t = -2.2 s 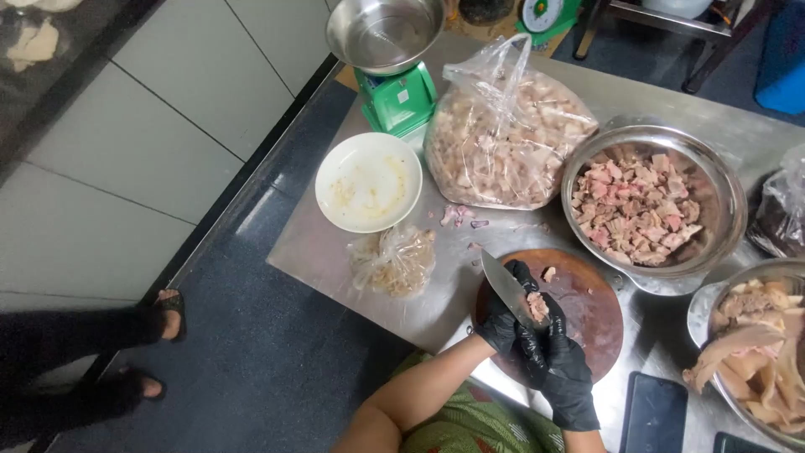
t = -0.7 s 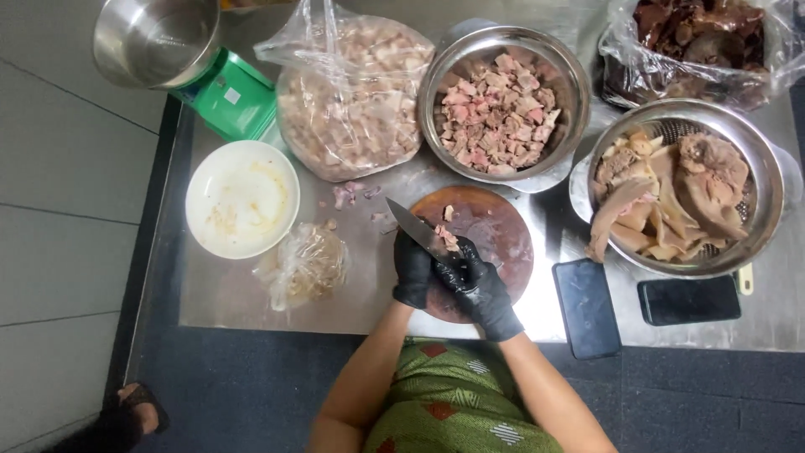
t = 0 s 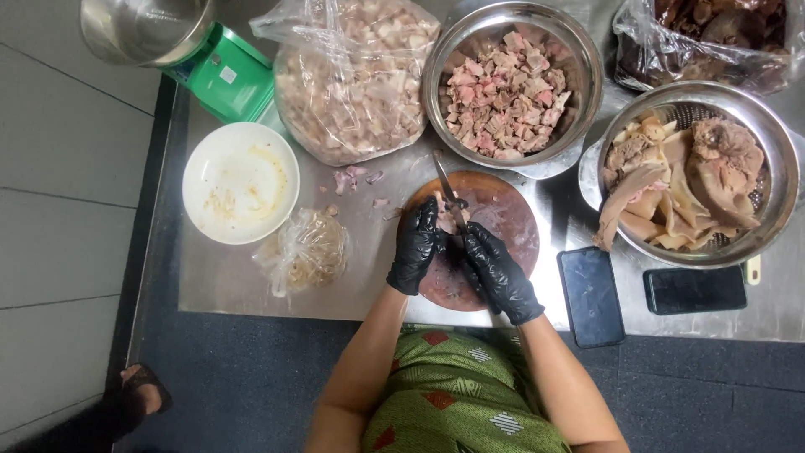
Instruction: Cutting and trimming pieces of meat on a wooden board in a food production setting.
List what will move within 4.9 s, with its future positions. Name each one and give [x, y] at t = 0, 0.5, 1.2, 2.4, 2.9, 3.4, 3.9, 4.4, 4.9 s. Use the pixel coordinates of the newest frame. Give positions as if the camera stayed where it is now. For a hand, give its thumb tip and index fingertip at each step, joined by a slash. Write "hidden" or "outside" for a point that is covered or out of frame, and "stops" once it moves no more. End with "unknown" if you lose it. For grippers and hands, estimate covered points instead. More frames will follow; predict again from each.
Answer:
kitchen knife with black handle: [458, 215] [457, 208] [447, 205] [447, 205] [447, 205] [460, 210] [436, 258] [428, 273] [425, 269]
pinkish piece of meat: [444, 218] [425, 229] [428, 233] [497, 206] [475, 227] [456, 217] stops
small meat scrap: hidden hidden hidden hidden hidden [427, 237] [427, 248] [419, 254] [416, 250]
left hand: [445, 212]/[430, 198] [411, 204]/[417, 201] [438, 226]/[440, 205] [503, 222]/[499, 200] [458, 228]/[458, 215] [430, 248]/[430, 246] [423, 251]/[422, 250] [415, 252]/[409, 241] [418, 252]/[409, 244]
right hand: [468, 234]/[473, 218] [457, 238]/[480, 203] [444, 219]/[448, 230] [517, 171]/[480, 156] [478, 214]/[466, 192] [487, 240]/[497, 203] [463, 305]/[469, 277] [462, 323]/[462, 285] [456, 323]/[458, 283]

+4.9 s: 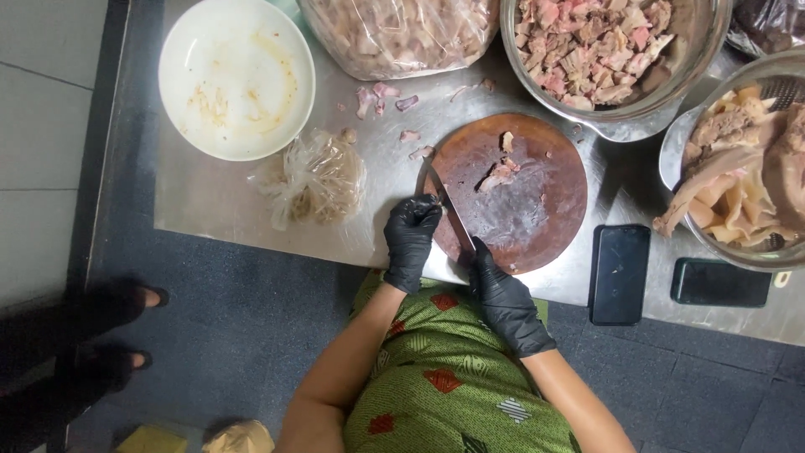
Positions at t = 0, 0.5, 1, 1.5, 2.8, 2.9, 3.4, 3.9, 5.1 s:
kitchen knife with black handle: [462, 234] [459, 231] [477, 240] [561, 212] [573, 173] [573, 173] [573, 173] [573, 173] [493, 235]
pinkish piece of meat: [498, 175] [498, 175] [498, 175] [498, 175] [498, 175] [498, 175] [500, 181] [500, 199] [481, 202]
left hand: [440, 205]/[432, 195] [438, 204]/[435, 203] [437, 204]/[429, 198] [445, 197]/[443, 192] [615, 45]/[622, 21] [589, 47]/[599, 8] [499, 190]/[490, 188] [504, 202]/[507, 188] [484, 208]/[481, 206]
right hand: [472, 290]/[480, 247] [462, 268]/[474, 241] [466, 264]/[476, 239] [533, 261]/[546, 225] [617, 107]/[684, 34] [628, 103]/[709, 22] [515, 194]/[531, 160] [499, 198]/[501, 174] [477, 245]/[501, 186]

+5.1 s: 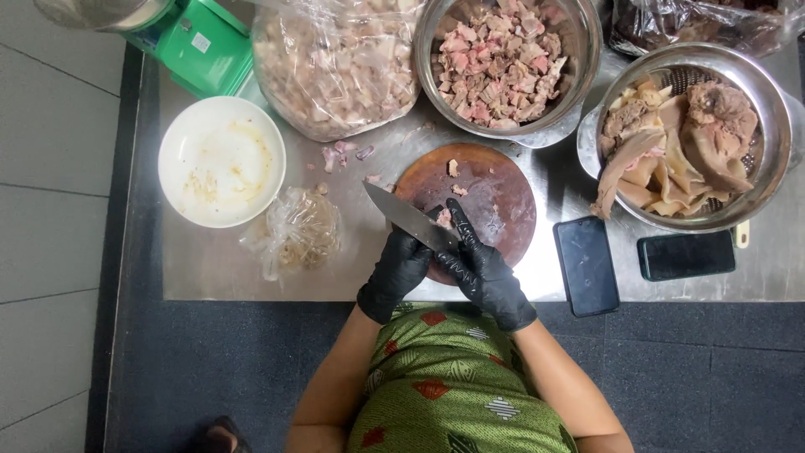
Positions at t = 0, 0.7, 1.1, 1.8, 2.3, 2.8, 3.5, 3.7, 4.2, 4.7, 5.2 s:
kitchen knife with black handle: [431, 237] [432, 230] [434, 231] [429, 236] [427, 237] [430, 236] [430, 237] [430, 237] [428, 228] [434, 225] [437, 215]
left hand: [445, 225]/[443, 224] [438, 233]/[442, 244] [444, 236]/[446, 241] [425, 237]/[429, 228] [426, 235]/[428, 236] [436, 232]/[431, 229] [425, 237]/[434, 242] [422, 237]/[432, 243] [436, 245]/[436, 224] [430, 245]/[432, 222] [438, 239]/[439, 221]
right hand: [431, 252]/[441, 199] [441, 249]/[447, 204] [448, 253]/[451, 211] [450, 262]/[448, 215] [445, 266]/[445, 221] [444, 261]/[443, 213] [438, 262]/[435, 213] [442, 257]/[435, 205] [431, 245]/[432, 207] [439, 241]/[439, 201] [447, 239]/[448, 198]

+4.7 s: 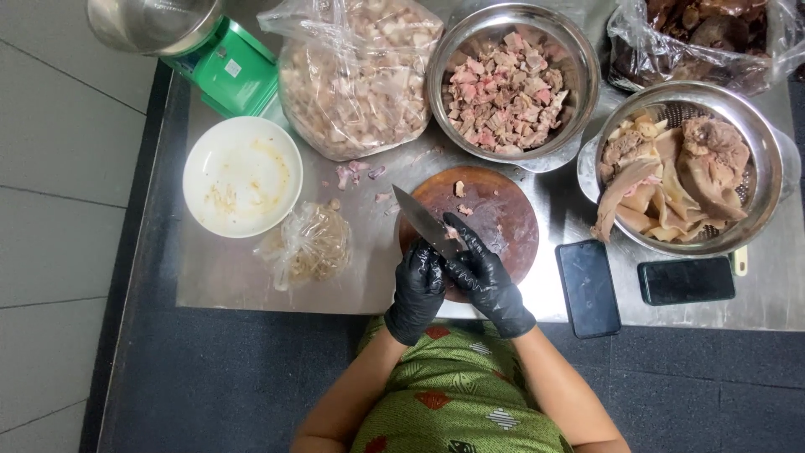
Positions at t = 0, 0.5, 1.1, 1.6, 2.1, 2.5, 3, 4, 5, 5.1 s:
kitchen knife with black handle: [439, 238] [442, 229] [462, 211] [466, 213] [446, 255] [438, 248] [442, 246] [460, 224] [458, 247] [456, 249]
left hand: [435, 260]/[437, 238] [442, 255]/[444, 237] [446, 241]/[451, 219] [436, 231]/[441, 220] [440, 233]/[441, 228] [447, 234]/[445, 231] [452, 231]/[447, 231] [446, 233]/[460, 239] [453, 242]/[451, 258] [448, 244]/[450, 257]
right hand: [443, 254]/[445, 217] [451, 253]/[453, 215] [458, 252]/[454, 216] [462, 248]/[454, 210] [459, 276]/[453, 229] [458, 270]/[454, 230] [458, 259]/[453, 227] [446, 258]/[441, 222] [470, 269]/[460, 233] [467, 265]/[457, 236]

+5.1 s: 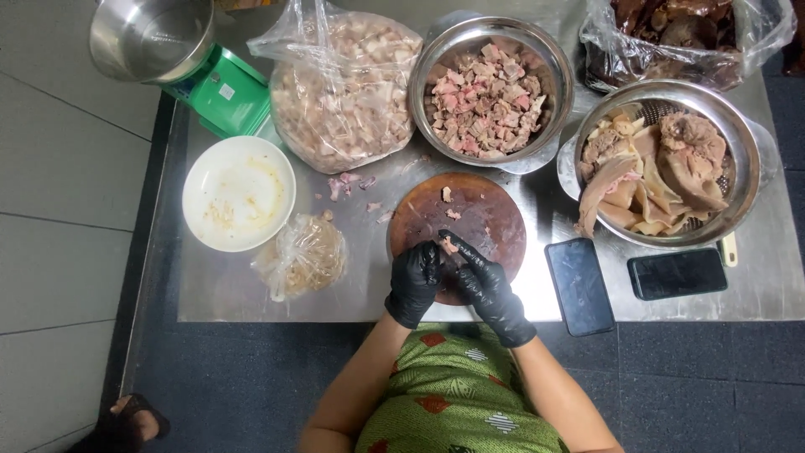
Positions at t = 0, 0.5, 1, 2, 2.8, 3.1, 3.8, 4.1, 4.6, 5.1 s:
kitchen knife with black handle: [440, 249] [474, 236] [477, 224] [448, 219] [456, 212] [455, 223] stops
pinkish piece of meat: [448, 247] [449, 252] [449, 246] hidden [439, 223] [399, 224] [417, 241] [422, 244] [431, 251] [433, 260]
left hand: [437, 247]/[440, 259] [435, 232]/[440, 251] [440, 224]/[440, 237] [444, 230]/[444, 216] [429, 218]/[435, 218] [402, 219]/[404, 208] [419, 223]/[419, 217] [424, 215]/[445, 215] [437, 209]/[461, 223] [441, 221]/[449, 240]
right hand: [453, 265]/[443, 237] [484, 251]/[467, 274] [488, 236]/[468, 279] [460, 251]/[452, 233] [465, 252]/[468, 220] [462, 246]/[470, 212] [418, 249]/[413, 232] [435, 248]/[418, 233] [433, 242]/[425, 249] [429, 252]/[428, 272]

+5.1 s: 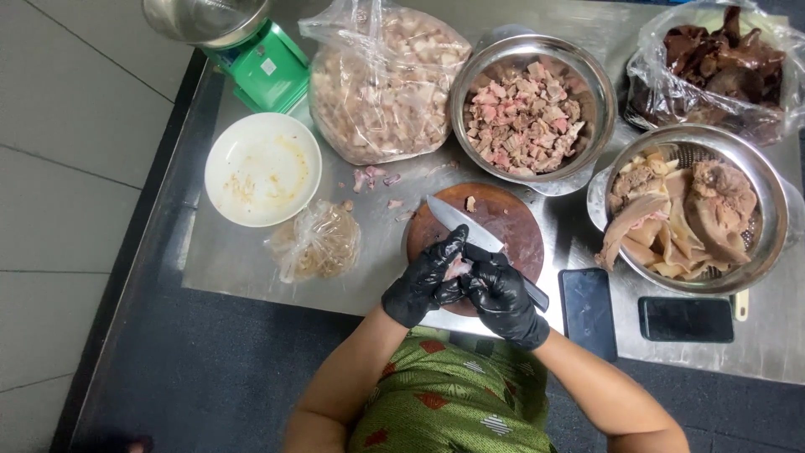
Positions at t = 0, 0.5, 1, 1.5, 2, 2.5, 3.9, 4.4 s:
kitchen knife with black handle: [485, 243] [485, 243] [485, 243] [485, 243] [485, 243] [485, 243] [487, 249] [436, 251]
pinkish piece of meat: [457, 268] [444, 243] [451, 250] [457, 257] [440, 232] [461, 225] [420, 231] [439, 242]
left hand: [468, 230]/[472, 251] [472, 228]/[466, 229] [458, 207]/[458, 212] [456, 208]/[459, 226] [429, 200]/[436, 214] [436, 213]/[441, 211] [415, 220]/[421, 217] [442, 237]/[438, 220]
right hand: [458, 260]/[453, 279] [462, 246]/[455, 239] [459, 232]/[454, 239] [457, 252]/[450, 266] [540, 163]/[557, 132] [474, 225]/[477, 213] [485, 304]/[494, 275] [435, 290]/[438, 271]

